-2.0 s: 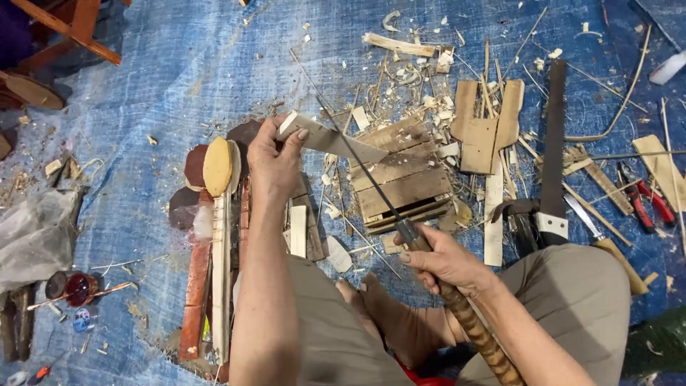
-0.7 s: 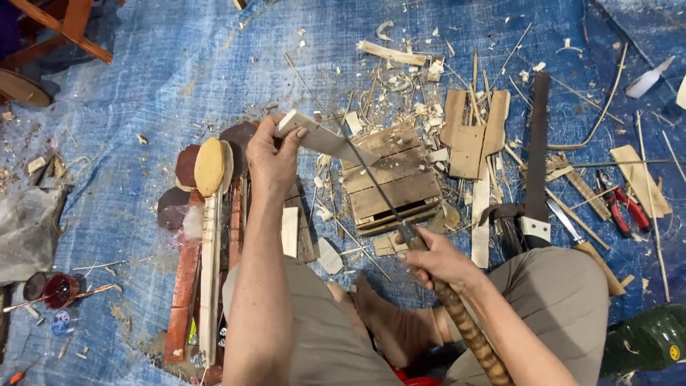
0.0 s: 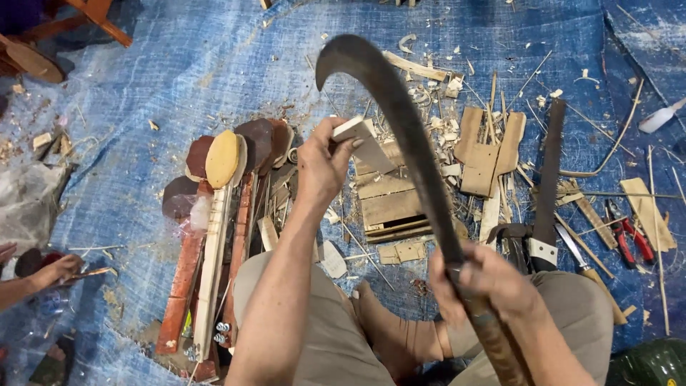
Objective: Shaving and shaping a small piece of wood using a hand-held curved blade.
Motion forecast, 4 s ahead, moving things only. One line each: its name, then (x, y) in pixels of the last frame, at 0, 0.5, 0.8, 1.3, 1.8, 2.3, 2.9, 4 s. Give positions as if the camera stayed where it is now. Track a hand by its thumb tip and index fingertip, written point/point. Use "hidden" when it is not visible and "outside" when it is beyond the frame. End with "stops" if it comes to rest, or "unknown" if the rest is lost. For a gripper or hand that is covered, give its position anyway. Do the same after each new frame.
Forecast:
curved billhook knife with wooden handle: (452, 252) (397, 254) (366, 266) (364, 268) (368, 268) (371, 270) stops
small flat pale wood piece: (364, 145) (324, 219) (318, 244) (320, 245) (323, 244) stops
left hand: (353, 141)/(353, 127) (328, 225)/(329, 212) (325, 250)/(320, 237) (320, 251)/(318, 239) (325, 249)/(322, 240) stops
right hand: (460, 277)/(438, 277) (370, 248)/(362, 248) (342, 259)/(331, 233) (344, 264)/(335, 232) (347, 265)/(339, 232) (348, 266)/(341, 232) (348, 267)/(343, 235) (355, 267)/(347, 235)

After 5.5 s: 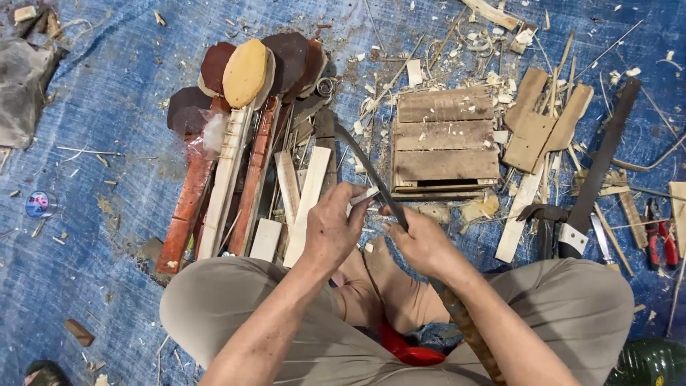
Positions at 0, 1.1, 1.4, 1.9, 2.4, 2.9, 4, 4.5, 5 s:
left hand: (369, 201)/(364, 193) (367, 202)/(362, 192) (361, 201)/(357, 194) (363, 201)/(360, 194) (361, 199)/(357, 190) (358, 198)/(355, 190) (356, 196)/(351, 186) stops
right hand: (393, 224)/(383, 214) (388, 225)/(379, 223) (394, 235)/(382, 225) (389, 231)/(379, 228) (391, 231)/(380, 226) (395, 235)/(383, 226) (391, 231)/(385, 226) (390, 240)/(379, 228) (383, 236)/(375, 234)

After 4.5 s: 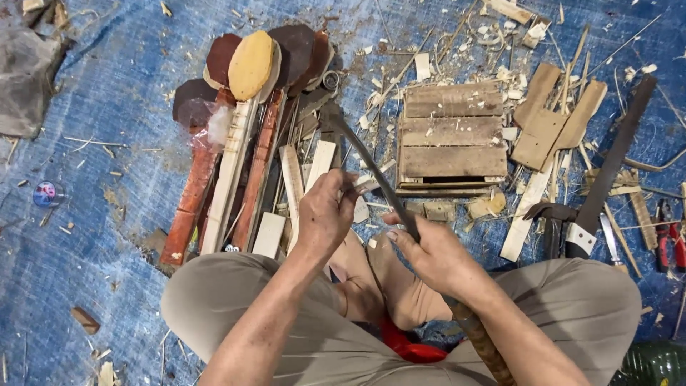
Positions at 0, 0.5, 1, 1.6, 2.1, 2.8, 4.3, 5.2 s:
curved billhook knife with wooden handle: (418, 240) (417, 238) (412, 238) (431, 232) (628, 257) (573, 207) (586, 212) (556, 210)
small flat pale wood piece: (363, 184) (361, 184) (358, 180) (373, 165) outside (588, 124) (558, 121) (562, 120)
left hand: (357, 189)/(355, 179) (362, 189)/(356, 178) (357, 185)/(353, 174) (375, 166)/(376, 160) outside (599, 123)/(604, 107) (559, 115)/(560, 103) (565, 115)/(566, 103)
right hand: (396, 234)/(385, 221) (389, 230)/(380, 227) (395, 225)/(388, 220) (405, 214)/(403, 227) (601, 233)/(581, 216) (566, 185)/(556, 186) (577, 198)/(566, 180) (550, 199)/(543, 190)

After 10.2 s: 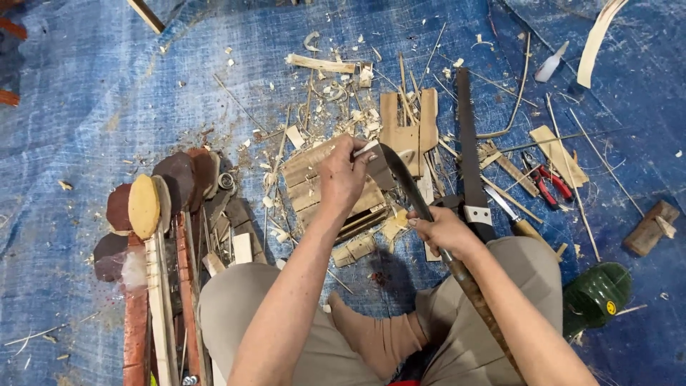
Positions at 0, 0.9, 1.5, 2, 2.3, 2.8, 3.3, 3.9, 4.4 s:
curved billhook knife with wooden handle: (433, 225) (430, 226) (431, 226) (429, 232) (440, 223) (447, 219) (442, 226) (447, 218) (446, 218)
small flat pale wood piece: (374, 162) (374, 165) (374, 162) (374, 164) (378, 165) (382, 173) (384, 170) (392, 173) (400, 176)
left hand: (374, 154)/(365, 145) (374, 156)/(368, 148) (374, 155)/(367, 146) (372, 155)/(364, 148) (377, 158)/(369, 148) (385, 177)/(376, 165) (385, 175)/(385, 154) (388, 180)/(387, 168) (393, 187)/(399, 166)
right hand: (415, 221)/(411, 218) (418, 223)/(414, 212) (419, 220)/(415, 215) (425, 227)/(427, 225) (424, 212)/(424, 219) (435, 206)/(432, 206) (415, 212)/(411, 181) (428, 191)/(416, 171) (419, 196)/(415, 166)

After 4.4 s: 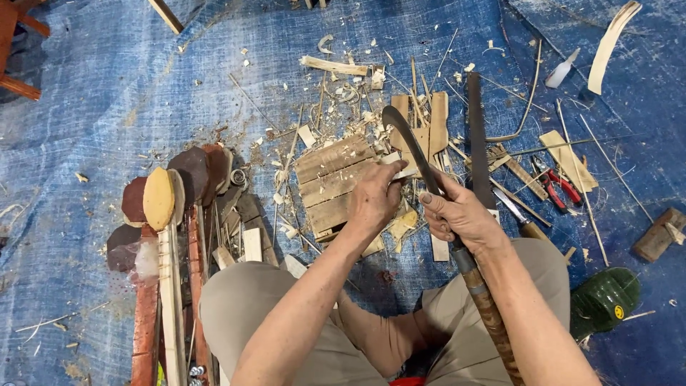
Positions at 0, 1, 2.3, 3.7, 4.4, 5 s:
left hand: (397, 187)/(403, 166) (392, 187)/(399, 168) (397, 190)/(403, 175) (396, 193)/(402, 183) (400, 187)/(400, 170) (396, 189)/(396, 171)
right hand: (423, 195)/(418, 167) (415, 196)/(414, 167) (423, 208)/(423, 176) (420, 216)/(416, 193) (423, 197)/(418, 174) (419, 204)/(419, 177)

